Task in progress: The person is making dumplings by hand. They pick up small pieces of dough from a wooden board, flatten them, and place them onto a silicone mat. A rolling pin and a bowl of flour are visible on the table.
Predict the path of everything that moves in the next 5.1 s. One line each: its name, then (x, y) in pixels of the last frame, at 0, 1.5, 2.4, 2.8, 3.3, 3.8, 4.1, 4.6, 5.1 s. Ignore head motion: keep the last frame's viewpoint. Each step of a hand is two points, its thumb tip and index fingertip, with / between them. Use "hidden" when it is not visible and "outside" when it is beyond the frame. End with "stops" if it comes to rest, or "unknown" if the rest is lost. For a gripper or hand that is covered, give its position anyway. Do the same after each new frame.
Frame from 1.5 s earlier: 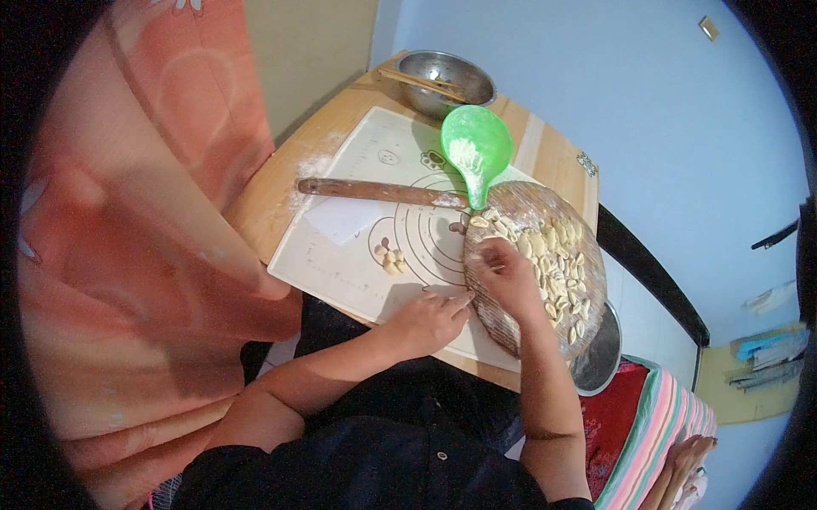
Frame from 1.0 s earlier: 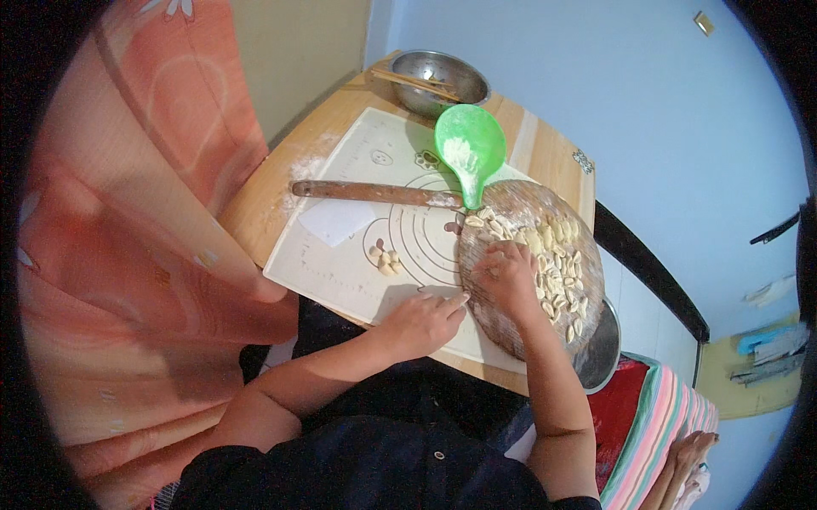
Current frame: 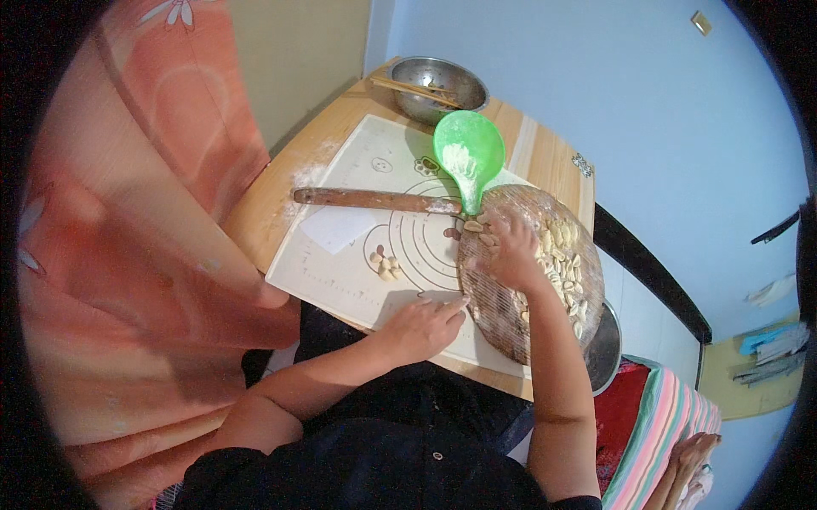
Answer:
small dough piece: (397, 273) (397, 273) (397, 273) (397, 273) (409, 284) (445, 274) (445, 274) (465, 282) (498, 314)
small dough piece: (393, 261) (498, 273) (493, 296) (500, 293) hidden hidden hidden hidden hidden
left hand: (451, 326)/(450, 319) (451, 328)/(454, 316) (449, 329)/(454, 317) (449, 326)/(453, 316) (447, 335)/(446, 326) (449, 331)/(454, 317) (452, 328)/(456, 317) (452, 328)/(452, 321) (454, 332)/(470, 311)
right hand: (475, 259)/(489, 209) (502, 276)/(502, 268) (492, 301)/(510, 230) (510, 300)/(523, 249) (417, 294)/(417, 276) (459, 278)/(459, 269) (485, 295)/(482, 281) (466, 278)/(464, 268) (494, 317)/(503, 278)

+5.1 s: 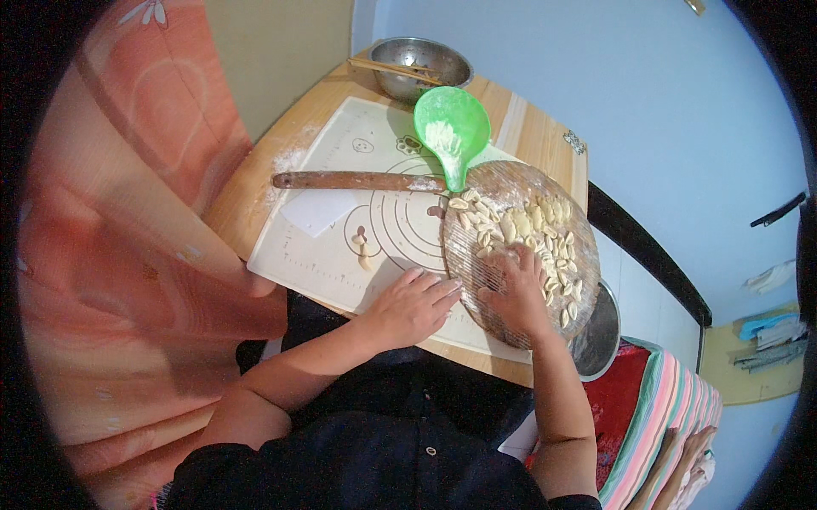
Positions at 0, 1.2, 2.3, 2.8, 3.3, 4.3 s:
small dough piece: (364, 263) (364, 263) (364, 263) (364, 263) (364, 263) (409, 251)
left hand: (442, 314)/(458, 293) (443, 314)/(456, 292) (443, 311)/(454, 294) (442, 312)/(455, 293) (444, 317)/(452, 297) (439, 317)/(443, 302)
right hand: (484, 298)/(492, 257) (503, 276)/(504, 257) (505, 284)/(505, 277) (493, 287)/(499, 278) (433, 252)/(432, 243) (413, 251)/(414, 243)

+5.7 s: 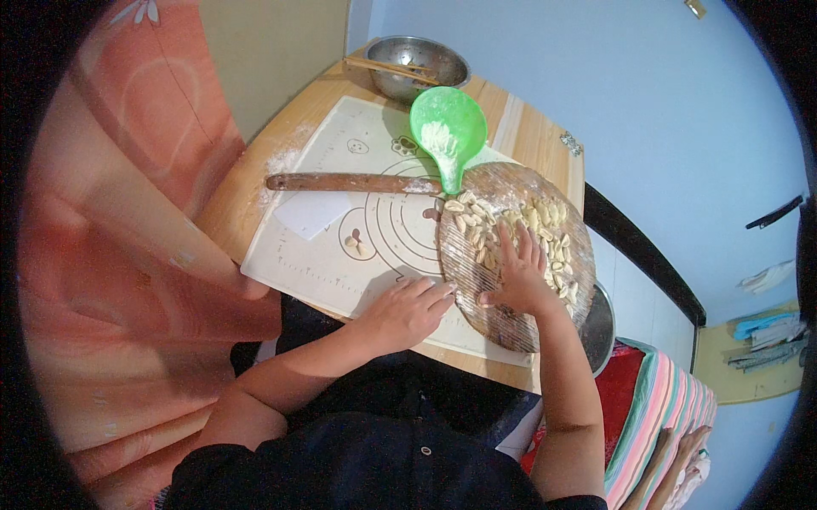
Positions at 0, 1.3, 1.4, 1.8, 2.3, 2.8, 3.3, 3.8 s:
small dough piece: (359, 251) (359, 251) (362, 249) (474, 263) (494, 300) (493, 281) hidden hidden
right hand: (483, 303)/(502, 220) (375, 250)/(373, 237) (366, 248)/(370, 238) (474, 268)/(475, 259) (491, 303)/(512, 247) (491, 277)/(509, 217) (487, 286)/(510, 232) (362, 250)/(355, 236)

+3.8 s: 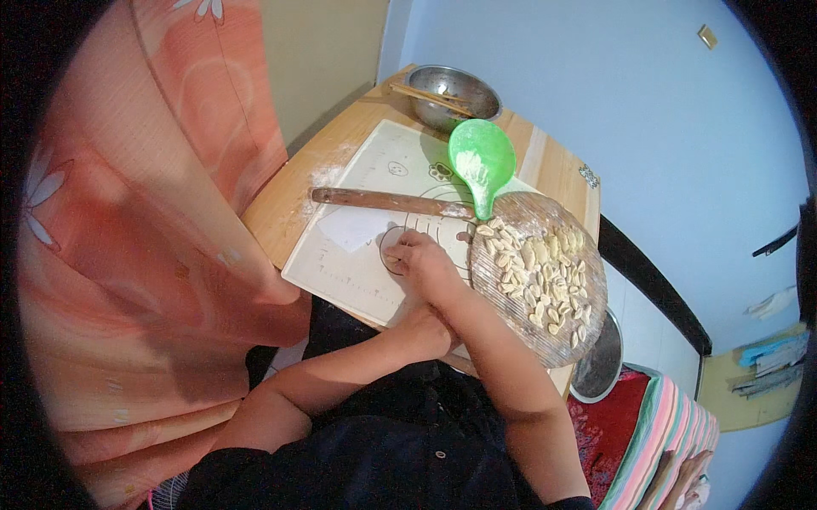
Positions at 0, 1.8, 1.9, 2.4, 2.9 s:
left hand: (472, 328)/(479, 307) (460, 327)/(467, 316) (460, 326)/(467, 316) (458, 326)/(467, 315) (490, 269)/(501, 248)
right hand: (397, 265)/(391, 252) (526, 291)/(551, 258) (532, 286)/(551, 261) (526, 295)/(528, 286) (558, 347)/(567, 334)

